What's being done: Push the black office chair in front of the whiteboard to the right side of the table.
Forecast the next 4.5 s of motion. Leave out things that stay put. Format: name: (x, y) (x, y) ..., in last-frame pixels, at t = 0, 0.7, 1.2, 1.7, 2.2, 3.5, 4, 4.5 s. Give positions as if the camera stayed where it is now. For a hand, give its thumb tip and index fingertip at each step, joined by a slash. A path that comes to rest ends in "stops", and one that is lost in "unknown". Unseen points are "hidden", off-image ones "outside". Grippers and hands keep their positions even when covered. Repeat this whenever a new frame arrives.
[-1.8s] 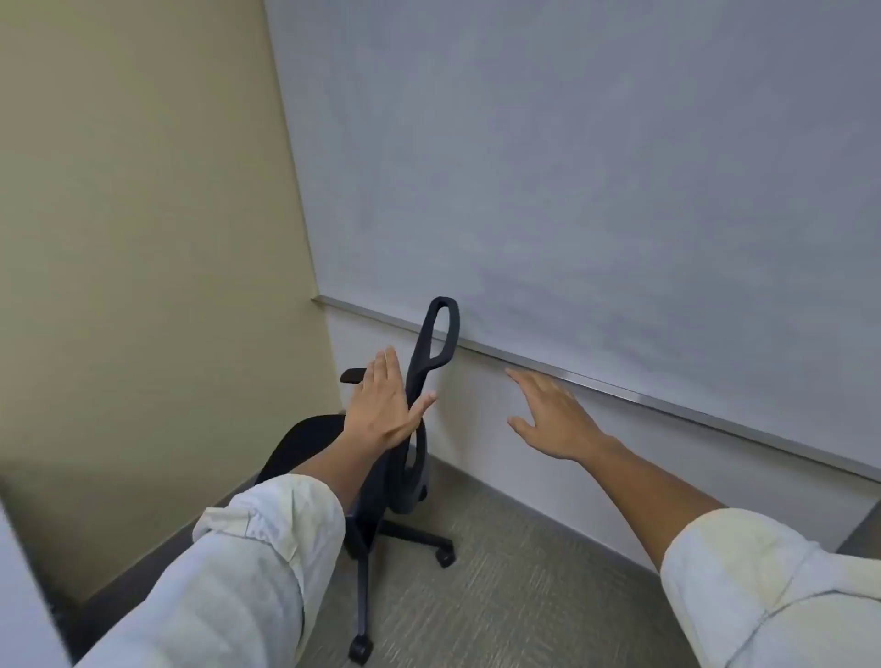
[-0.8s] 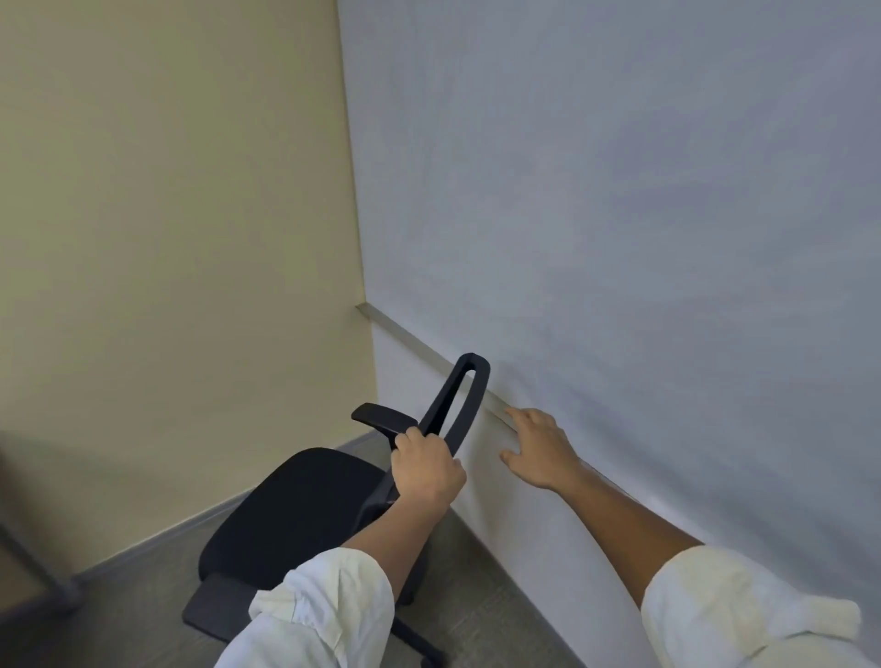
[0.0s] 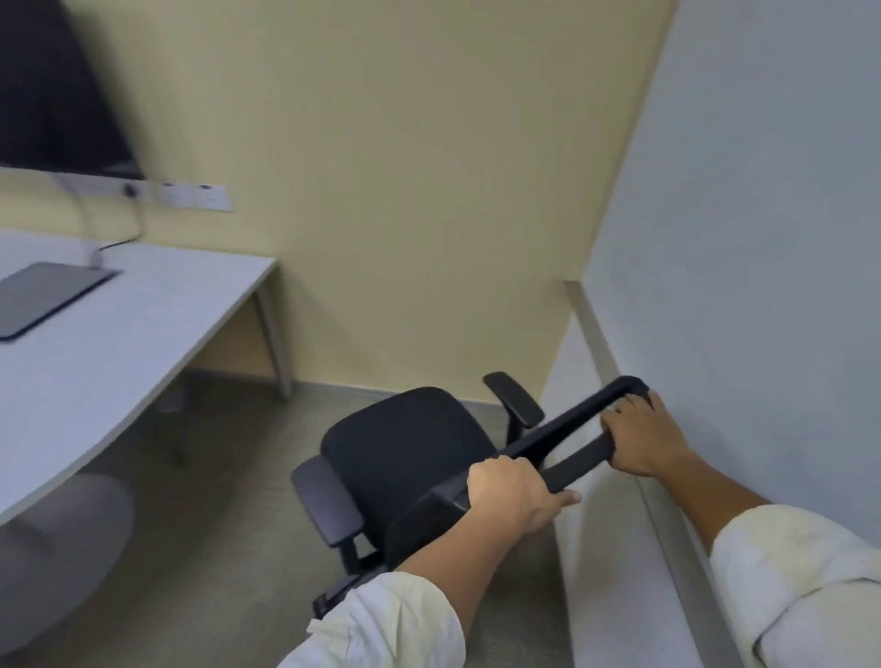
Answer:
black office chair: (447, 489) (450, 513) (407, 493) (351, 441) (316, 394) (263, 327) (258, 311) (260, 300)
left hand: (587, 494)/(519, 501) (537, 541)/(453, 535) (464, 495)/(390, 501) (381, 401)/(322, 414) (338, 337)/(289, 355) (268, 267)/(234, 292) (262, 253)/(234, 276) (257, 255)/(230, 275)
right hand: (613, 452)/(612, 434) (582, 474)/(595, 469) (513, 436)/(518, 431) (433, 364)/(437, 361) (378, 311)/(382, 306) (295, 256)/(294, 246) (286, 241)/(285, 237) (280, 243)/(283, 236)

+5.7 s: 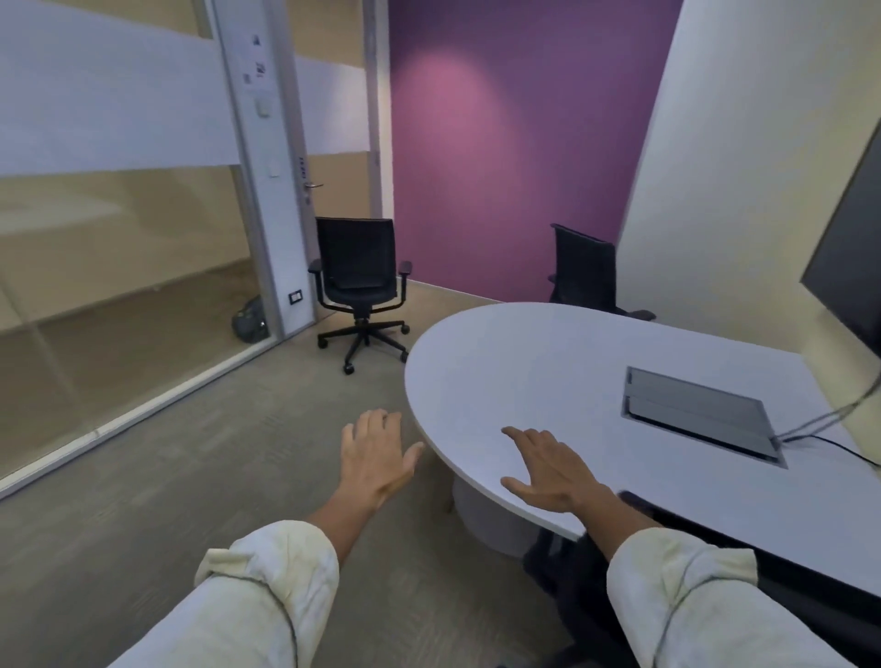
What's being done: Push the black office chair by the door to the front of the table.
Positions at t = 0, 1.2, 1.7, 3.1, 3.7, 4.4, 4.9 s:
black office chair: (359, 282) (359, 282) (359, 282) (359, 282) (366, 278) (365, 287) (371, 296)
left hand: (420, 440)/(396, 417) (296, 304)/(277, 293) (300, 271)/(285, 264) (341, 213)/(332, 211) (352, 222)/(337, 226) (342, 228)/(329, 233) (337, 235)/(327, 238)
right hand: (503, 474)/(507, 425) (372, 317)/(373, 296) (354, 281)/(358, 265) (363, 223)/(369, 216) (373, 228)/(381, 231) (366, 237)/(372, 239) (363, 248)/(366, 247)

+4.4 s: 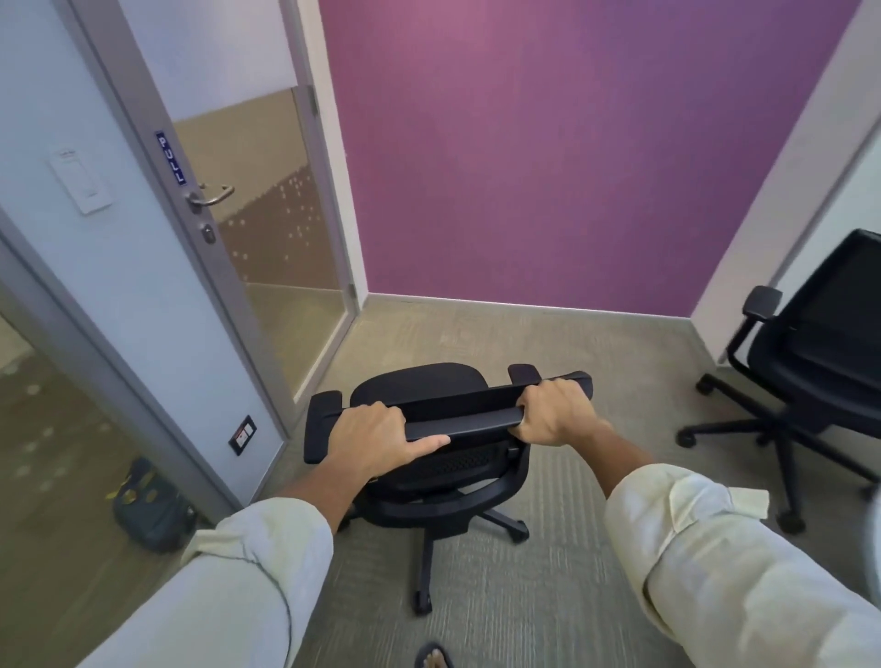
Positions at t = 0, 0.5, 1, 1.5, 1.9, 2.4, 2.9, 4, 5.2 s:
black office chair: (440, 455) (490, 508) (522, 616) outside outside outside outside outside outside
left hand: (447, 438)/(388, 446) (494, 534)/(424, 517) outside/(412, 593) outside outside outside outside outside outside
right hand: (515, 423)/(532, 422) (596, 534)/(624, 545) outside outside outside outside unknown

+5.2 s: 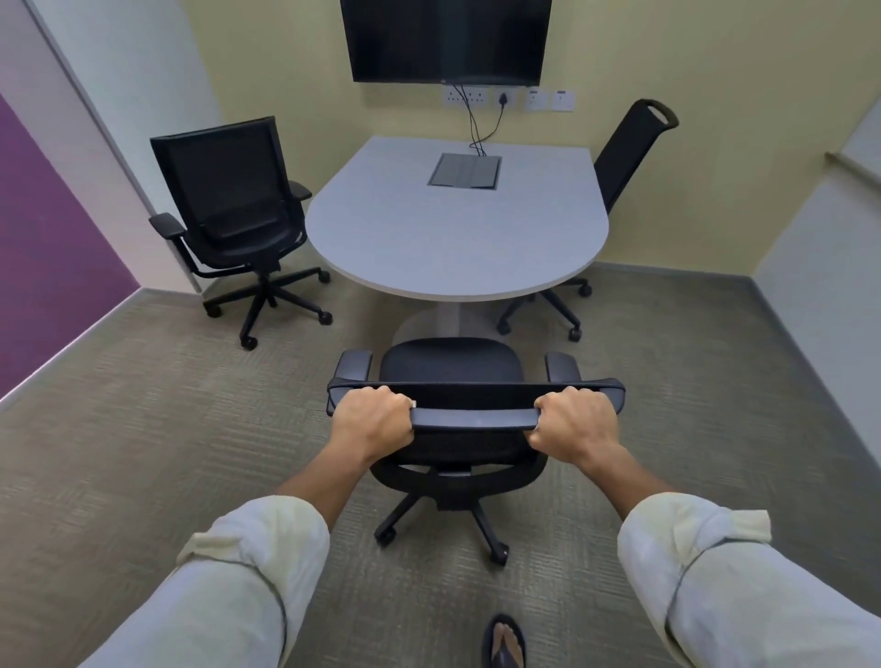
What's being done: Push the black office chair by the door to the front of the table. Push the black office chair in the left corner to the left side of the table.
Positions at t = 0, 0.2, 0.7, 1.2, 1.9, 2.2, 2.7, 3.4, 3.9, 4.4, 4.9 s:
black office chair: (461, 434) (461, 433) (463, 429) (468, 420) (436, 365) (438, 331) (440, 289) (428, 284) (426, 374) stops
left hand: (405, 408)/(394, 420) (411, 414)/(402, 417) (397, 405)/(387, 408) (408, 431)/(392, 427) (369, 362)/(361, 360) (384, 320)/(380, 322) (400, 277)/(395, 281) (401, 273)/(385, 269) (415, 222)/(397, 233) (324, 181)/(308, 190) (196, 159)/(180, 167)
right hand: (540, 432)/(550, 432) (541, 427)/(550, 427) (529, 425)/(539, 427) (530, 434)/(556, 430) (485, 369)/(499, 368) (490, 327)/(501, 330) (490, 277)/(502, 276) (472, 271)/(488, 270) (442, 228)/(441, 214) (360, 199)/(355, 184) (263, 171)/(259, 148)

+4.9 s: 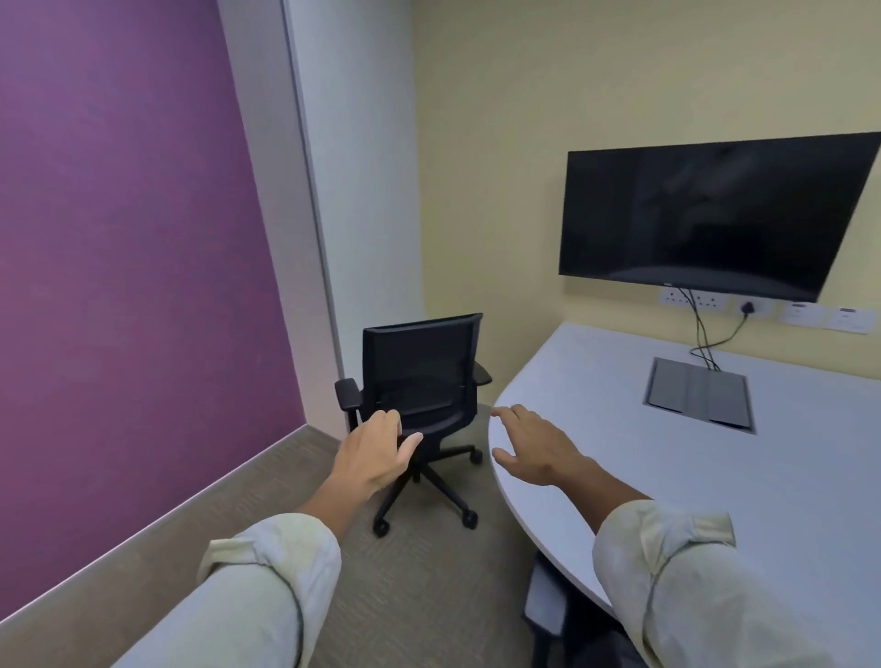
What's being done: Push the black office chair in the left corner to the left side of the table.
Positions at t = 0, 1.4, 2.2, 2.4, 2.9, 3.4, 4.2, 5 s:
black office chair: (420, 399) (410, 380) (391, 396) (379, 408) (359, 423) (353, 413) (361, 391) (403, 371)
left hand: (417, 430)/(395, 437) (407, 330)/(403, 322) (349, 350)/(347, 349) (329, 361)/(324, 358) (299, 370)/(293, 367) (289, 355)/(285, 353) (309, 329)/(307, 328) (367, 309)/(365, 307)
right hand: (492, 448)/(491, 410) (431, 331)/(433, 317) (379, 352)/(385, 350) (379, 363)/(391, 364) (353, 379)/(361, 382) (332, 370)/(336, 372) (327, 346)/(328, 348) (365, 321)/(364, 324)

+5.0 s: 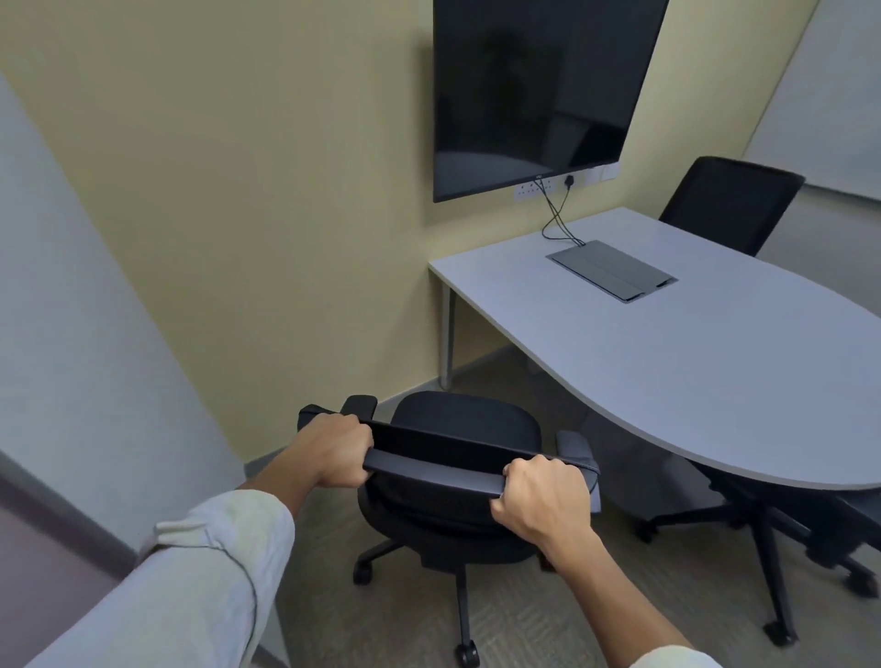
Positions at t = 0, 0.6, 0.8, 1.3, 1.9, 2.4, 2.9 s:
black office chair: (452, 489) (439, 377) (448, 347) (444, 298) (455, 272) stops
left hand: (356, 465)/(346, 464) (362, 350)/(355, 346) (375, 323)/(369, 318) (401, 274)/(396, 270) (430, 250)/(429, 250) (431, 248)/(429, 247) (443, 263)/(451, 259)
right hand: (505, 495)/(519, 500) (457, 382)/(466, 391) (457, 357)/(464, 362) (455, 305)/(458, 311) (474, 278)/(476, 283) (472, 275)/(478, 284) (471, 271)/(491, 257)

